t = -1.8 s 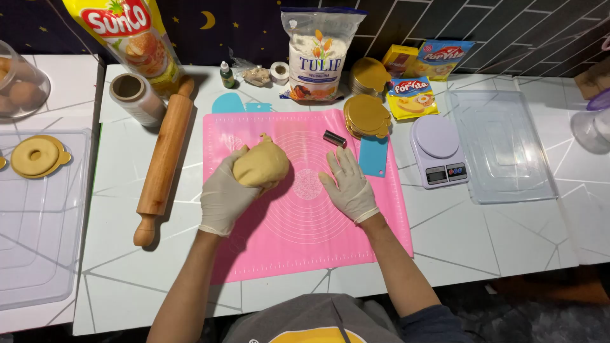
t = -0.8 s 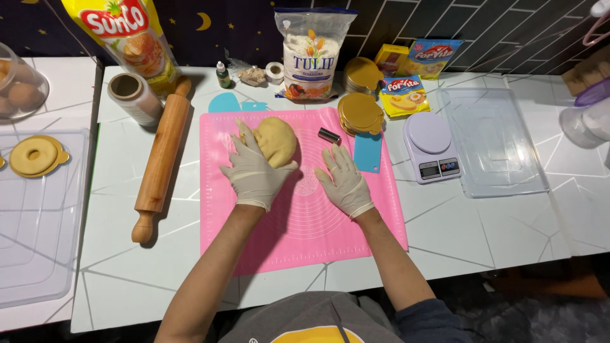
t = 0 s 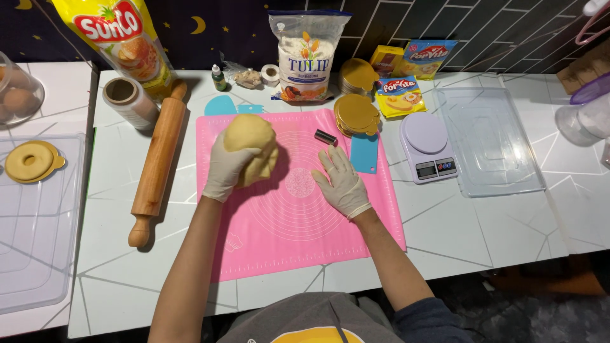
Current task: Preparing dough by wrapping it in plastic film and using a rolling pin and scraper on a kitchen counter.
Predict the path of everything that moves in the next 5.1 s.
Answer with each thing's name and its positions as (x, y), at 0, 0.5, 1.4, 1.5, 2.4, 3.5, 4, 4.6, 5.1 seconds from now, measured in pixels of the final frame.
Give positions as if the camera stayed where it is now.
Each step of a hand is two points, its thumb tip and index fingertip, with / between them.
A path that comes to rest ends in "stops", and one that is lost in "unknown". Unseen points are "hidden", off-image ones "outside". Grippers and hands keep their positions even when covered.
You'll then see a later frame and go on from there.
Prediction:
large lump of yellow dough: (252, 146) (242, 161) (292, 182) (290, 183) (294, 178) (289, 180) (290, 179) (295, 171) (295, 171)
left hand: (263, 148)/(244, 127) (255, 147)/(228, 134) (324, 219)/(261, 171) (319, 216)/(258, 171) (312, 205)/(276, 172) (296, 204)/(282, 175) (306, 207)/(270, 170) (271, 166)/(235, 139) (267, 166)/(256, 144)
right hand: (313, 175)/(320, 152) (312, 174)/(320, 153) (271, 175)/(283, 143) (261, 173)/(269, 144) (275, 134)/(285, 134) (278, 153)/(293, 156) (257, 123)/(271, 141) (267, 196)/(274, 199) (259, 222)/(273, 227)

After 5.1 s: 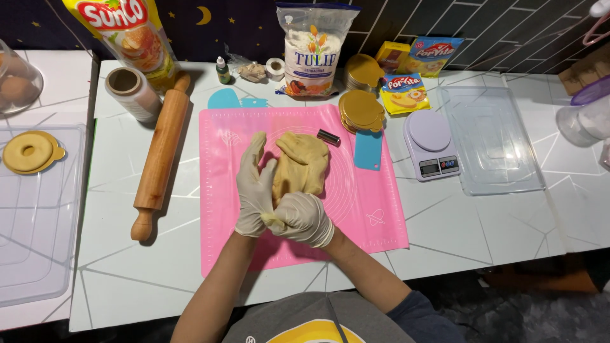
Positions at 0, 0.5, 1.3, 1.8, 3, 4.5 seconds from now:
large lump of yellow dough: (302, 167) (301, 164) (297, 170) (281, 181) (297, 168) (281, 171)
left hand: (274, 160)/(262, 138) (319, 196)/(273, 161) (295, 186)/(279, 159) (275, 174)/(273, 156) (286, 163)/(261, 137) (260, 167)/(245, 145)
right hand: (265, 217)/(279, 222) (313, 155)/(317, 146) (332, 154)/(328, 127) (283, 208)/(291, 155) (291, 193)/(316, 155) (291, 134)/(279, 135)

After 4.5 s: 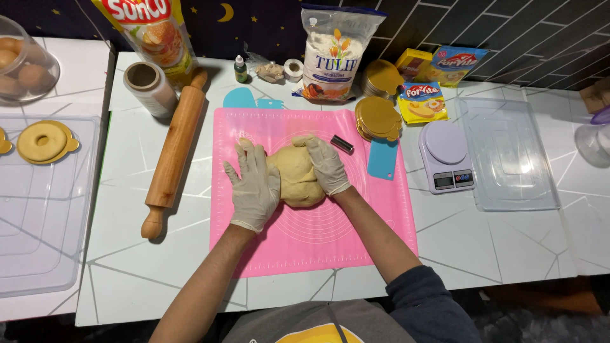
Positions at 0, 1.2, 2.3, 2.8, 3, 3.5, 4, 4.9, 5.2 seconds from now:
large lump of yellow dough: (295, 175) (292, 176) (297, 172) (298, 174) (294, 173) (300, 175) (291, 176) (258, 127) (261, 136)
left hand: (273, 169)/(259, 146) (264, 146)/(274, 136) (307, 195)/(272, 147) (316, 190)/(262, 151) (315, 184)/(263, 150) (310, 197)/(270, 151) (285, 180)/(268, 156) (252, 116)/(234, 103) (245, 131)/(228, 110)
right hand: (307, 138)/(295, 139) (285, 160)/(284, 138) (300, 204)/(313, 174) (314, 197)/(317, 176) (297, 174)/(304, 143) (313, 168)/(311, 144) (281, 213)/(304, 153) (257, 160)/(269, 105) (283, 123)/(279, 105)

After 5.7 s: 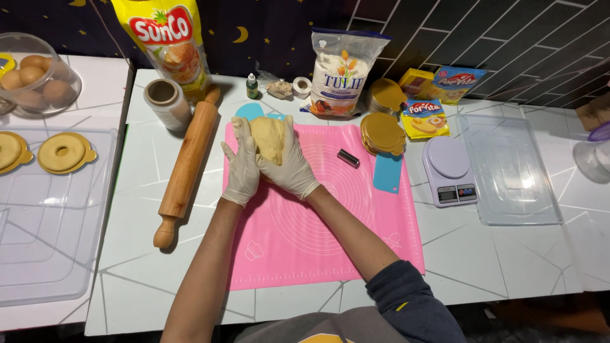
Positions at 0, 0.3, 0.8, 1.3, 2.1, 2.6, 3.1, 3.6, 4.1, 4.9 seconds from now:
large lump of yellow dough: (268, 141) (268, 145) (266, 143) (276, 147) (278, 148) (274, 153) (273, 153) (269, 143) (273, 141) (272, 146)
left hand: (251, 139)/(244, 117) (253, 147)/(246, 121) (284, 145)/(243, 120) (302, 158)/(253, 114) (294, 134)/(269, 111) (291, 120)/(278, 117) (296, 115)/(277, 127) (282, 144)/(244, 129) (306, 141)/(242, 117) (272, 137)/(243, 119)
right hand: (258, 161)/(293, 117) (251, 172)/(295, 121) (282, 158)/(284, 131) (313, 148)/(302, 121) (296, 163)/(296, 141) (279, 181)/(296, 149) (278, 175)/(292, 145) (287, 178)/(291, 146) (286, 188)/(278, 162) (285, 172)/(284, 174)

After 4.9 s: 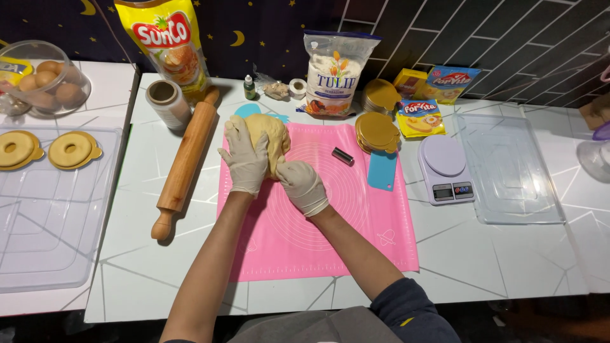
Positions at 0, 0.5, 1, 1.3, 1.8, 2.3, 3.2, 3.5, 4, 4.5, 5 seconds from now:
roll of plastic film: (170, 105) (170, 105) (170, 105) (170, 105) (164, 101) (193, 116) (263, 174) (276, 184) (256, 175) (255, 168) (229, 139)
left hand: (267, 134)/(239, 117) (236, 143)/(228, 130) (274, 173)/(248, 139) (267, 167)/(243, 140) (189, 89)/(159, 76) (148, 89)/(182, 85) (230, 146)/(256, 137) (243, 162)/(280, 158) (237, 141)/(265, 145) (216, 149)/(271, 147) (214, 120)/(244, 122)
right hand: (280, 168)/(279, 170) (301, 153)/(292, 147) (275, 176)/(273, 165) (289, 160)/(285, 150) (326, 159)/(340, 138) (316, 153)/(304, 140) (275, 138)/(278, 157) (285, 127)/(289, 145) (275, 150)/(280, 161) (301, 126)/(296, 137) (309, 114)/(306, 124)

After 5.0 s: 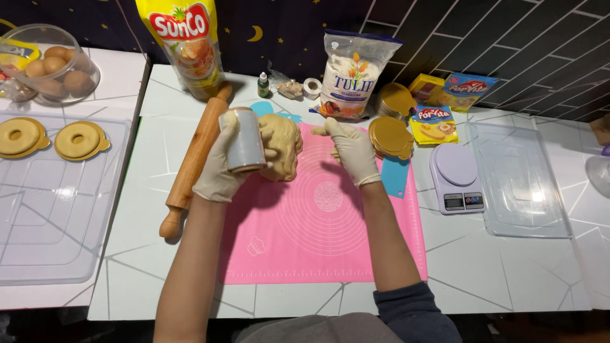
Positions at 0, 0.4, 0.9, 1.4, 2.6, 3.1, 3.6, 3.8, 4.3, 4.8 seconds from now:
roll of plastic film: (244, 140) (238, 112) (233, 105) (233, 106) (236, 115) (243, 115) (249, 116) (248, 116) (249, 118) (245, 121)
wooden rolling pin: (197, 155) (197, 155) (197, 155) (197, 155) (197, 155) (197, 155) (197, 155) (197, 155) (178, 150) (359, 184)
left hand: (232, 121)/(260, 123) (240, 83)/(229, 103) (251, 81)/(225, 89) (245, 83)/(222, 94) (250, 103)/(214, 96) (242, 111)/(232, 101) (238, 125)/(236, 97) (223, 126)/(231, 104) (205, 143)/(170, 142) (379, 183)/(375, 174)
right hand: (327, 118)/(323, 129) (311, 99)/(308, 111) (319, 103)/(318, 112) (317, 103)/(319, 111) (238, 154)/(258, 104) (253, 135)/(257, 109) (231, 133)/(249, 98) (230, 135)/(249, 94) (234, 139)/(250, 100) (247, 138)/(269, 108)

